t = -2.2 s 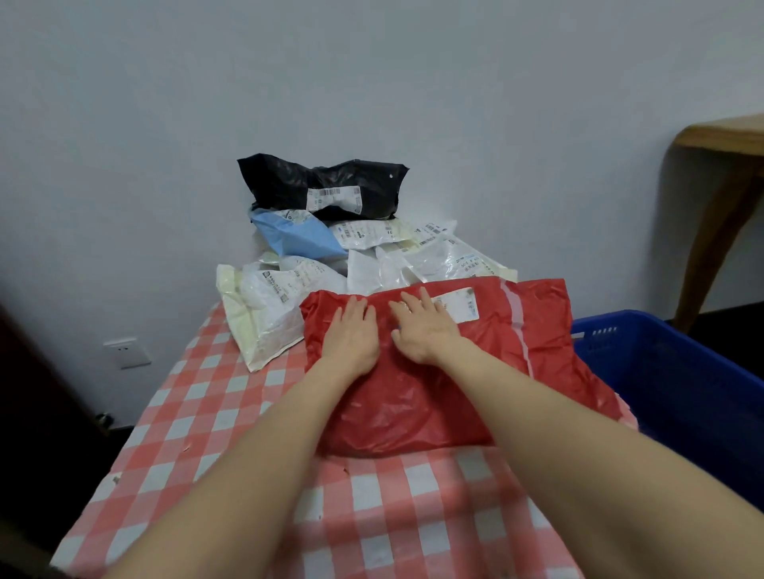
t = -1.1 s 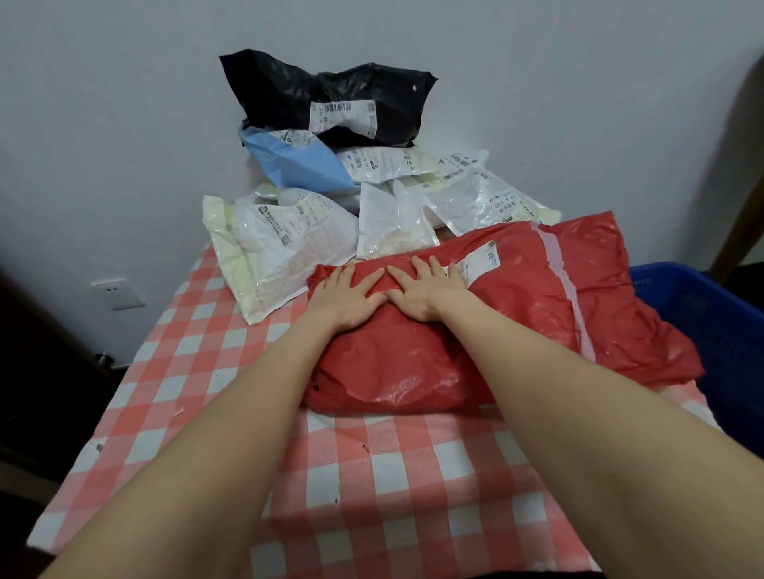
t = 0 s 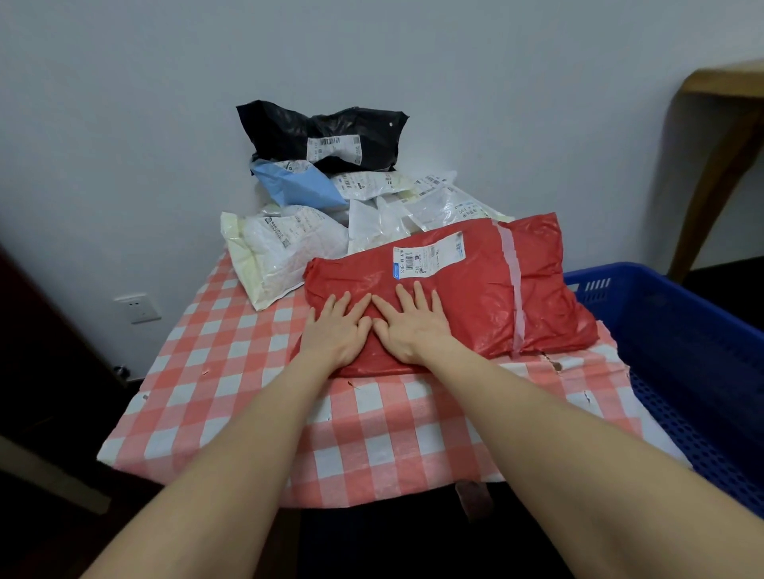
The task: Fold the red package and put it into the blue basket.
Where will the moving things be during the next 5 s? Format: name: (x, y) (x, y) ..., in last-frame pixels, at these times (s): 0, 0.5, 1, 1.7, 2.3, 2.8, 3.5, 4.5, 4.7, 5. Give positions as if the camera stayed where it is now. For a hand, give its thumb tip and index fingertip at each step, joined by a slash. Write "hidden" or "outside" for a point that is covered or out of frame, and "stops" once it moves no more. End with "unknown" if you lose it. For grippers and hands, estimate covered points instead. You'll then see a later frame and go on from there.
left hand: (366, 314)/(367, 292) (367, 298)/(365, 288) (463, 296)/(460, 268) (451, 249)/(445, 225) (454, 260)/(452, 246) (454, 258)/(447, 245) (477, 290)/(476, 266) (362, 276)/(303, 277) (361, 282)/(327, 281) (374, 278)/(341, 284)
right hand: (375, 316)/(376, 292) (378, 304)/(376, 292) (463, 284)/(468, 263) (469, 242)/(472, 220) (463, 257)/(463, 242) (465, 248)/(467, 233) (486, 285)/(491, 265) (490, 263)/(512, 253) (504, 270)/(510, 273) (517, 259)/(513, 252)

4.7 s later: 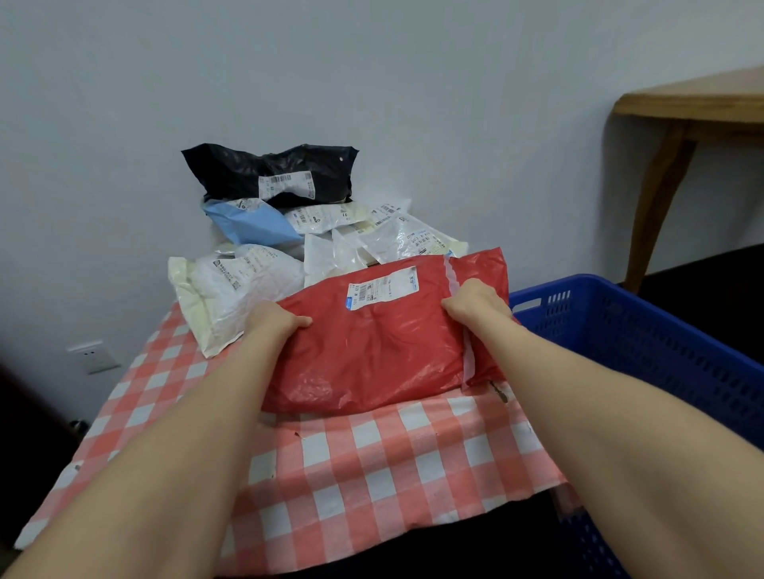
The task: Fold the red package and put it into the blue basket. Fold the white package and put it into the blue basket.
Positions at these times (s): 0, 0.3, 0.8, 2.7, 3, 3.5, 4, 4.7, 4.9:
red plastic mailer package: (384, 337) (384, 337) (408, 262) (574, 400) (574, 402) (576, 398) (576, 398) hidden hidden
white bubble mailer package: (411, 240) (411, 240) (411, 240) (411, 240) (411, 240) (411, 240) (411, 240) (410, 253) (408, 256)
left hand: (314, 320)/(281, 321) (324, 316)/(294, 323) (320, 198)/(301, 206) (542, 345)/(534, 340) (543, 347)/(533, 344) (541, 314)/(546, 314) (503, 244)/(506, 241) (379, 254)/(362, 254) (387, 257)/(374, 262)
right hand: (452, 299)/(460, 301) (463, 288)/(461, 280) (512, 249)/(520, 246) (590, 444)/(599, 455) (588, 438)/(603, 450) (578, 370)/(599, 375) (516, 258)/(534, 256) (427, 223)/(450, 222) (431, 219)/(447, 229)

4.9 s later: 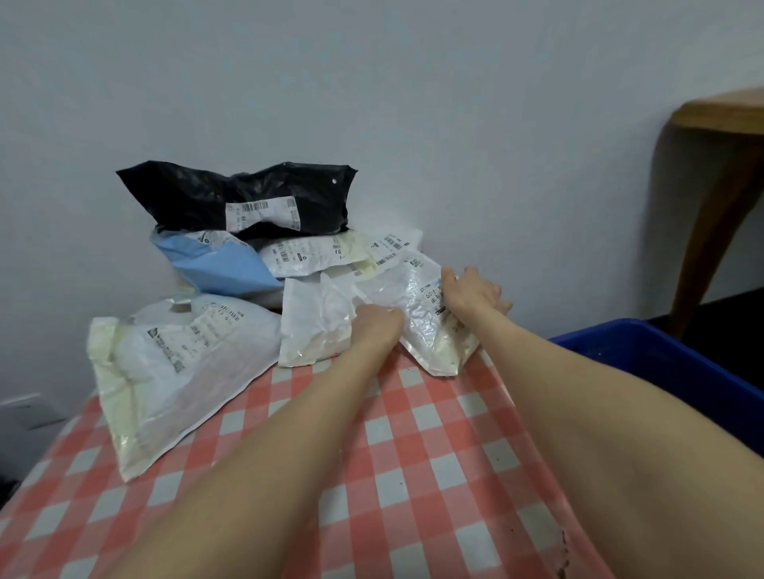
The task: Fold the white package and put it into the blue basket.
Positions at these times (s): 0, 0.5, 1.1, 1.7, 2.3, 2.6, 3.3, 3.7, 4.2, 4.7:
white bubble mailer package: (418, 310) (388, 325) (376, 391) (405, 366) (394, 371) (394, 374) (392, 368) (391, 392) (390, 388) (392, 397)
left hand: (391, 317)/(374, 318) (328, 313)/(328, 308) (328, 321)/(346, 303) (359, 382)/(351, 340) (364, 412)/(367, 383) (367, 435)/(363, 396) (355, 417)/(361, 408) (355, 419)/(357, 384) (362, 420)/(364, 401) (357, 386)/(364, 347)
right hand: (450, 266)/(469, 275) (442, 264)/(454, 267) (410, 348)/(411, 346) (415, 324)/(442, 322) (409, 401)/(415, 372) (414, 427)/(417, 386) (417, 422)/(409, 414) (396, 430)/(399, 387) (408, 433)/(405, 411) (395, 389)/(397, 348)

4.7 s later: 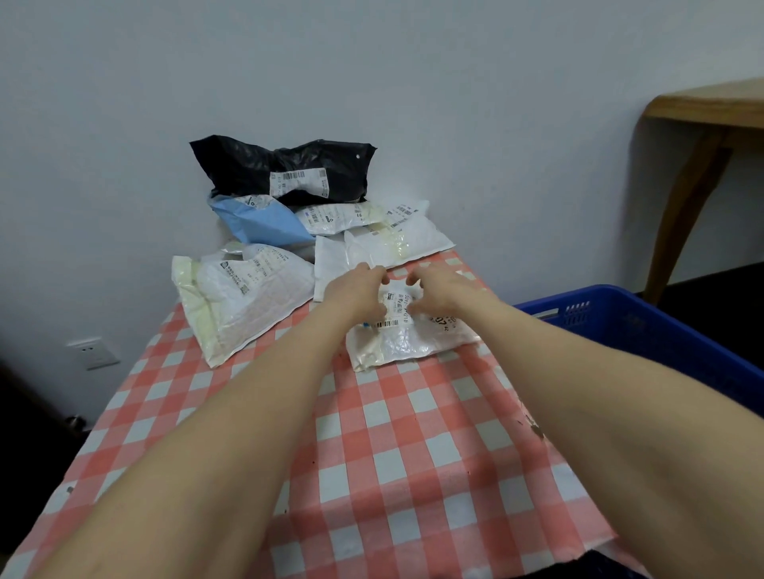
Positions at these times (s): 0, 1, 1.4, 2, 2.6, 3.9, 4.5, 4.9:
left hand: (379, 304)/(385, 279) (379, 296)/(385, 291) (376, 306)/(386, 291) (380, 301)/(384, 299) (378, 307)/(378, 305) (383, 316)/(382, 313) (384, 328)/(381, 310) (388, 342)/(387, 322)
right hand: (408, 305)/(410, 279) (417, 293)/(409, 277) (414, 311)/(412, 299) (417, 306)/(418, 309) (418, 304)/(414, 299) (416, 325)/(411, 316) (420, 323)/(414, 309) (424, 342)/(414, 326)

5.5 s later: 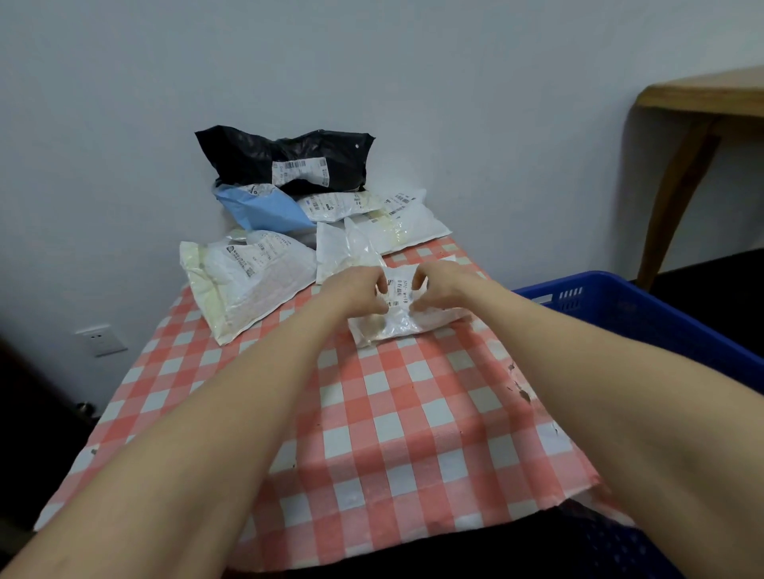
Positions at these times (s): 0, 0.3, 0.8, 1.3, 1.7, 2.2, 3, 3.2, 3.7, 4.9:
left hand: (384, 305)/(383, 290) (382, 338)/(388, 319) (373, 323)/(379, 319) (371, 316)/(350, 289) (369, 287)/(370, 268) (385, 295)/(385, 271) (385, 302)/(384, 284) (384, 299)/(385, 286) (388, 276)/(387, 263) (384, 288)/(385, 277)
right hand: (412, 307)/(416, 286) (428, 336)/(421, 325) (419, 326)/(424, 322) (418, 321)/(424, 322) (409, 288)/(410, 270) (394, 299)/(398, 273) (397, 305)/(398, 283) (398, 300)/(398, 284) (397, 279)/(402, 265) (398, 289)/(400, 276)

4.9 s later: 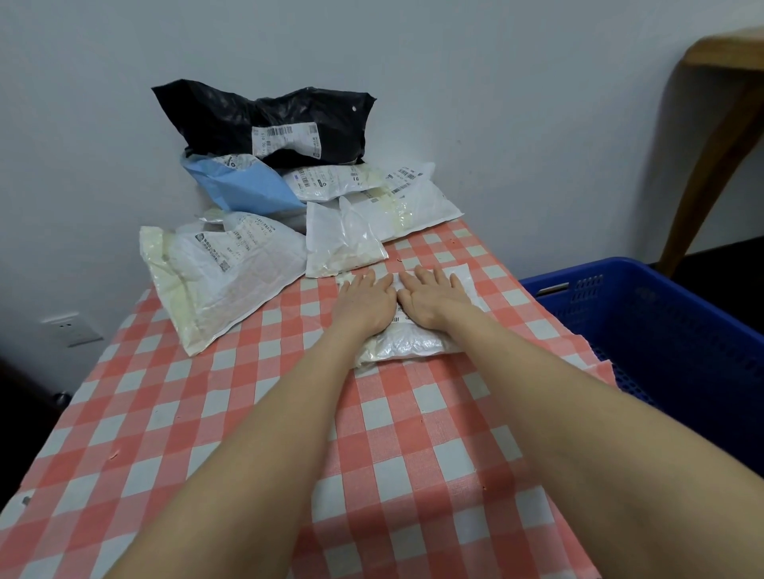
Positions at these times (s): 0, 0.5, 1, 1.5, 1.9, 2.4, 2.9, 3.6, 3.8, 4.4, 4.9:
left hand: (386, 284)/(387, 269) (374, 270)/(376, 248) (386, 286)/(389, 271) (382, 282)/(385, 272) (374, 282)/(376, 260) (394, 307)/(397, 282) (393, 311)/(389, 283) (386, 279)/(385, 253) (392, 285)/(393, 265) (391, 288)/(393, 274) (391, 288)/(394, 273)
right hand: (403, 287)/(404, 269) (417, 274)/(420, 251) (407, 286)/(408, 268) (407, 283)/(407, 269) (410, 290)/(411, 273) (407, 308)/(409, 280) (406, 314)/(409, 284) (411, 280)/(417, 255) (405, 287)/(407, 265) (404, 289)/(406, 271) (404, 289)/(407, 271)

